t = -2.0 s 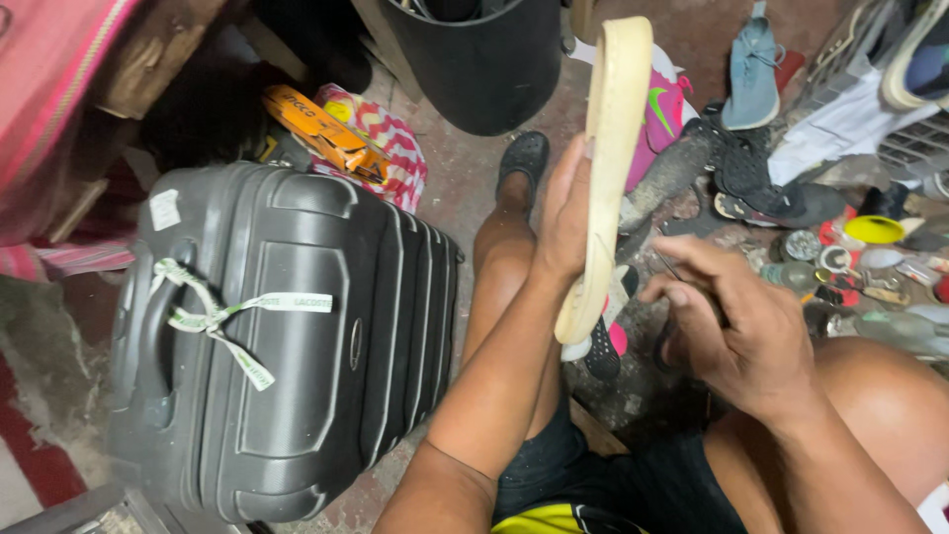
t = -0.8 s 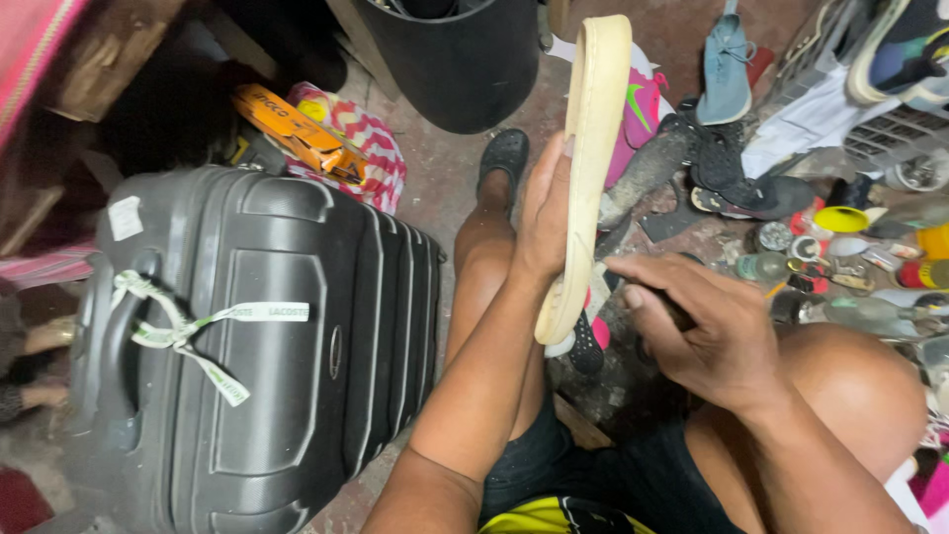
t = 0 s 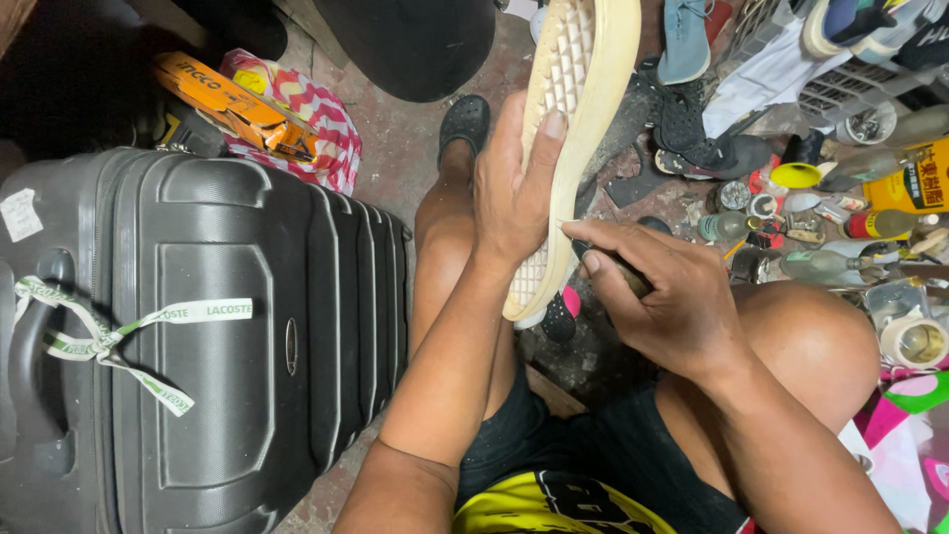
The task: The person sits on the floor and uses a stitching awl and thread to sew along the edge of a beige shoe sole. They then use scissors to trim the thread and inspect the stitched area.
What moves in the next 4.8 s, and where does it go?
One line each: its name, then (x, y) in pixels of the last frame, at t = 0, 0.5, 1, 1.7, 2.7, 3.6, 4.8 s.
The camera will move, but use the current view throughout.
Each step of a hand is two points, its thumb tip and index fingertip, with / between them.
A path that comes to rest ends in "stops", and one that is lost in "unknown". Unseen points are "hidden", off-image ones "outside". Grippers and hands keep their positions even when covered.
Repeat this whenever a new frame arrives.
beige shoe sole: (571, 141) (571, 149) (588, 160) (621, 173) (606, 168) (624, 155) (559, 151)
stitching awl: (615, 270) (619, 271) (626, 260) (638, 248) (629, 231) (718, 260) (637, 228)
left hand: (553, 116)/(557, 98) (564, 122)/(536, 80) (573, 134)/(612, 113) (609, 128)/(625, 143) (592, 118)/(601, 136) (621, 115)/(602, 70) (518, 112)/(534, 114)
right hand: (595, 259)/(577, 226) (608, 260)/(584, 229) (599, 257)/(594, 254) (584, 263)/(625, 245) (574, 244)/(628, 235) (728, 199)/(722, 219) (593, 229)/(599, 206)

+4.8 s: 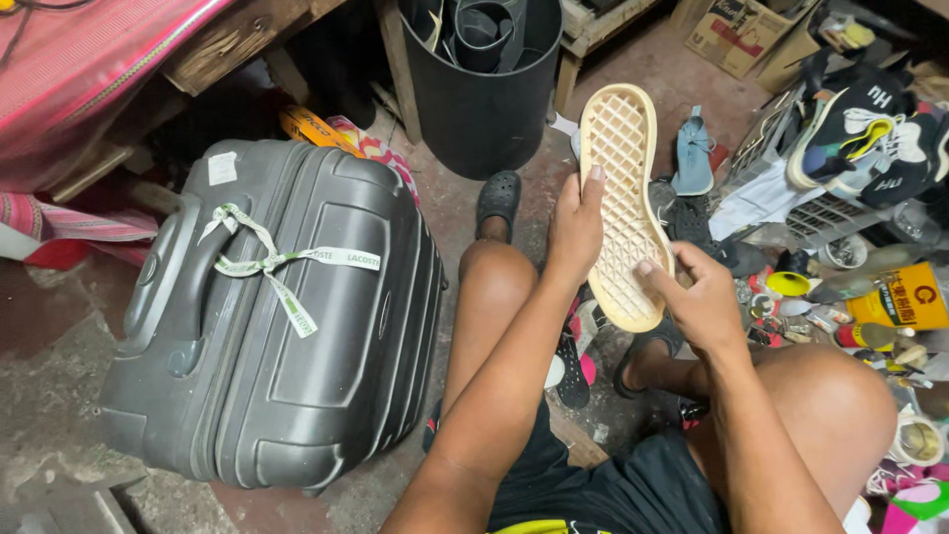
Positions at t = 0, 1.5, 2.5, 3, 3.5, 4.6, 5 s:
beige shoe sole: (623, 208) (649, 189) (608, 187) (544, 191) (528, 207) (583, 181) (609, 187)
stitching awl: (681, 271) (711, 282) (653, 292) (649, 297) (626, 324) (714, 268) (720, 281)
left hand: (597, 174)/(602, 183) (672, 223)/(671, 223) (622, 189)/(613, 176) (519, 161)/(557, 171) (485, 173)/(537, 184) (591, 178)/(561, 175) (587, 210)/(581, 179)
right hand: (645, 268)/(649, 253) (676, 271)/(667, 266) (620, 278)/(641, 253) (625, 293)/(619, 279) (603, 282)/(599, 286) (687, 253)/(684, 230) (710, 252)/(703, 231)

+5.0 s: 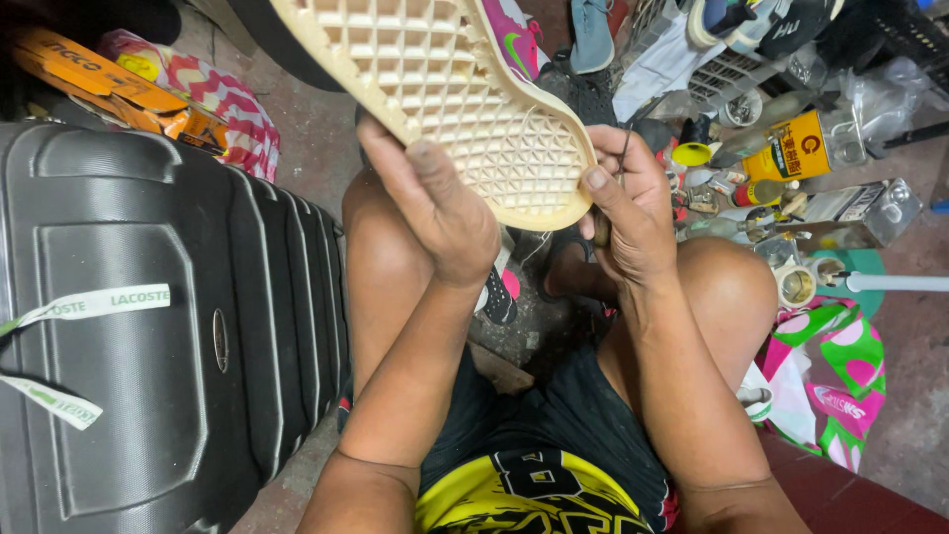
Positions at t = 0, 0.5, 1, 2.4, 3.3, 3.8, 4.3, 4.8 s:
beige shoe sole: (452, 104) (391, 185) (402, 98) (346, 107) (383, 96) (413, 79) (406, 76) (418, 72)
stitching awl: (608, 200) (608, 214) (598, 200) (559, 251) (532, 238) (522, 226) (513, 231) (526, 247)
thin white thread: hidden (519, 147) hidden (496, 230) (486, 231) hidden hidden hidden
left hand: (415, 155)/(408, 100) (358, 295)/(362, 188) (338, 143)/(378, 77) (268, 226)/(408, 73) (308, 168)/(438, 80) (358, 122)/(438, 52) (398, 143)/(461, 59) (435, 144)/(459, 53)
right hand: (592, 168)/(584, 137) (599, 195)/(589, 162) (579, 176)/(561, 146) (530, 241)/(526, 227) (507, 232)/(508, 233) (481, 229)/(500, 226) (499, 209)/(502, 223) (512, 205)/(506, 219)

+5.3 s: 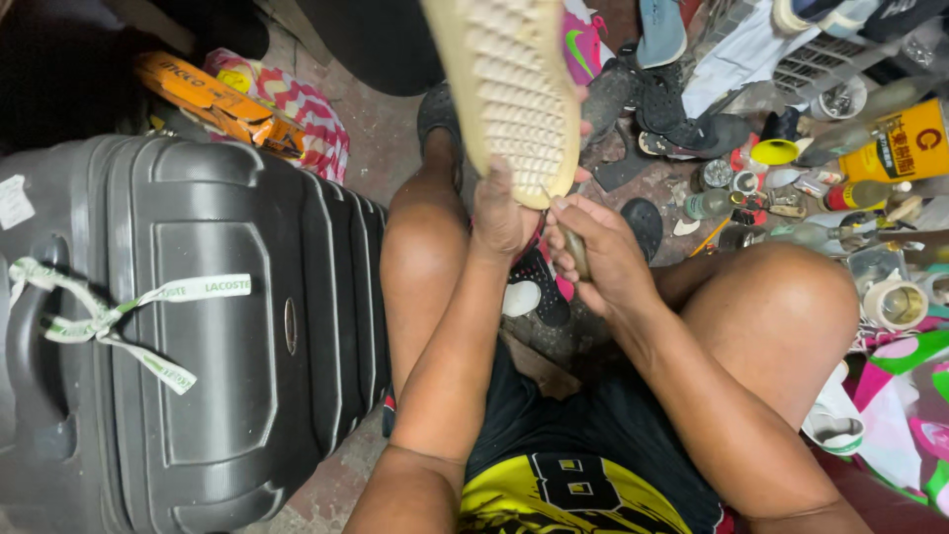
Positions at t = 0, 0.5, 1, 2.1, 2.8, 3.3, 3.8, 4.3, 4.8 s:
beige shoe sole: (512, 82) (532, 78) (516, 73) (430, 63) (479, 114) (507, 89) (622, 124) (719, 135) (708, 131)
stitching awl: (571, 242) (613, 231) (604, 237) hidden (681, 313) (695, 199) (680, 144) (708, 139) (740, 132)
thin white thread: hidden hidden (569, 205) (586, 219) hidden hidden hidden hidden (673, 199)
left hand: (494, 155)/(545, 84) (550, 141)/(561, 95) (549, 147)/(554, 95) (485, 139)/(498, 76) (525, 227)/(532, 108) (421, 155)/(554, 87) (522, 157)/(669, 175) (610, 163)/(668, 181) (640, 207)/(655, 197)
right hand: (560, 204)/(555, 220) (597, 193)/(594, 207) (599, 195)/(596, 214) outside (661, 285)/(652, 299) (684, 221)/(683, 188) (726, 55)/(652, 65) (789, 91)/(717, 67) (693, 124)/(704, 83)

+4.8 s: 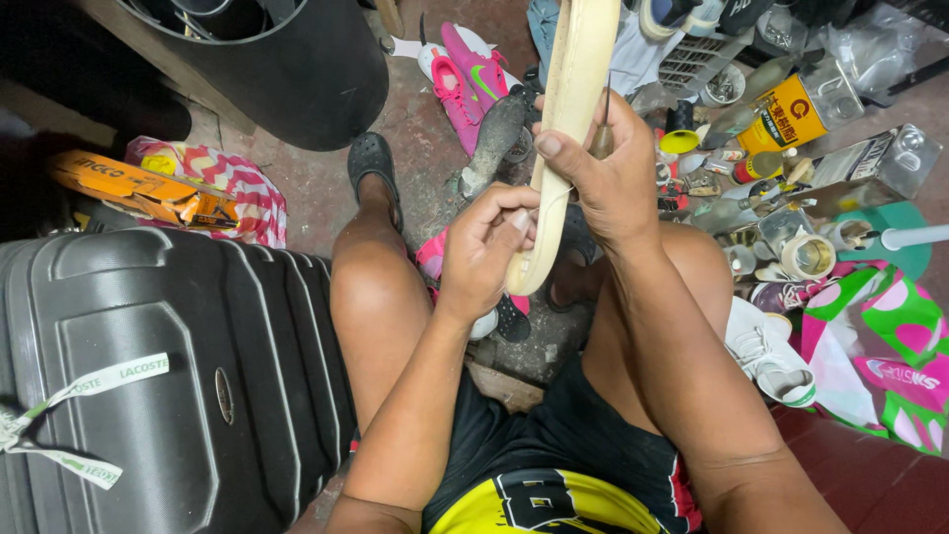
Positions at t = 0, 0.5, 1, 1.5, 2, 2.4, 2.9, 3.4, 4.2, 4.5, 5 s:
beige shoe sole: (564, 141) (553, 155) (576, 185) (469, 174) (398, 206) (362, 217) (298, 248) (423, 150) (513, 195) (515, 217) (508, 219)
stitching awl: (602, 136) (591, 149) (581, 161) (571, 172) (667, 307) (614, 320) (605, 278) (605, 278) hidden hidden hidden
large metal scissors: hidden hidden hidden hidden (713, 266) (713, 266) (686, 277) (668, 280) (707, 272) (614, 353) (559, 348)
thin white thread: (552, 205) (536, 285) (521, 359) (498, 330) (477, 305) (450, 307) (404, 328) hidden hidden hidden hidden
left hand: (527, 217)/(539, 205) (536, 233)/(542, 215) (450, 242)/(435, 197) (444, 230)/(451, 187) (389, 240)/(385, 160) (297, 204)/(368, 166) (228, 242)/(293, 192) (380, 207)/(428, 155) (450, 206)/(516, 186) (458, 223)/(508, 193) (454, 225)/(500, 187)
right hand: (543, 138)/(552, 101) (597, 118)/(530, 94) (656, 108)/(542, 92) (596, 98)/(553, 122) (682, 276)/(663, 282) (618, 304)/(617, 293) (635, 311)/(645, 313) (616, 299)/(618, 303) (733, 303)/(694, 305) (721, 399)/(655, 391) (661, 381)/(633, 405)

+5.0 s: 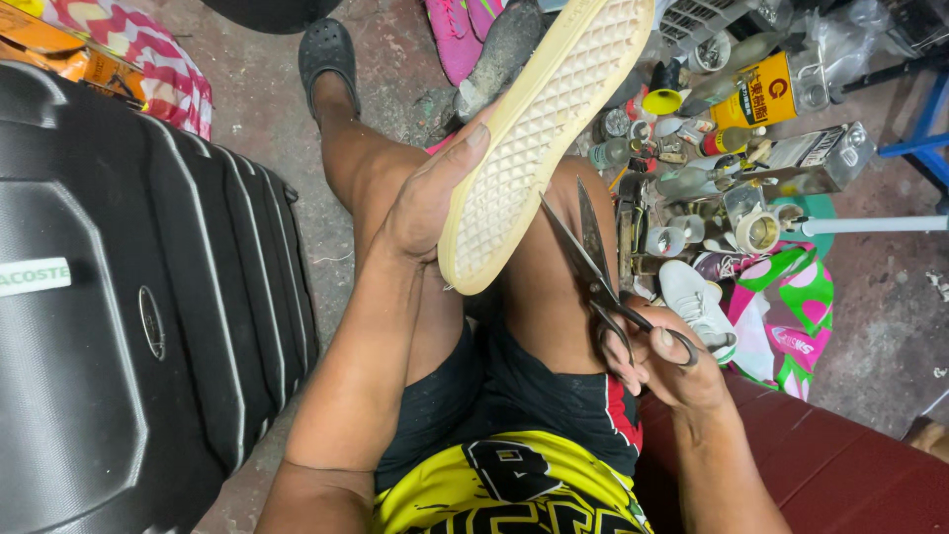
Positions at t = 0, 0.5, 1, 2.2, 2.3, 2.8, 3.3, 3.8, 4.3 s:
large metal scissors: (605, 294) (617, 283) (625, 263) (617, 306) (621, 306) (640, 300) (651, 297) (678, 288) (702, 262)
left hand: (475, 132)/(527, 97) (478, 134)/(527, 100) (474, 104)/(540, 117) (470, 136)/(538, 134) (467, 139)/(534, 132) (462, 138)/(534, 137) (459, 139)/(534, 140) (462, 140)/(534, 142) (461, 127)/(534, 134)
right hand: (667, 336)/(621, 358) (679, 333)/(621, 350) (645, 328)/(606, 342) (664, 365)/(611, 379) (667, 366)/(610, 380) (663, 369)/(609, 388) (651, 369)/(604, 392) (652, 357)/(616, 382) (568, 348)/(600, 335)

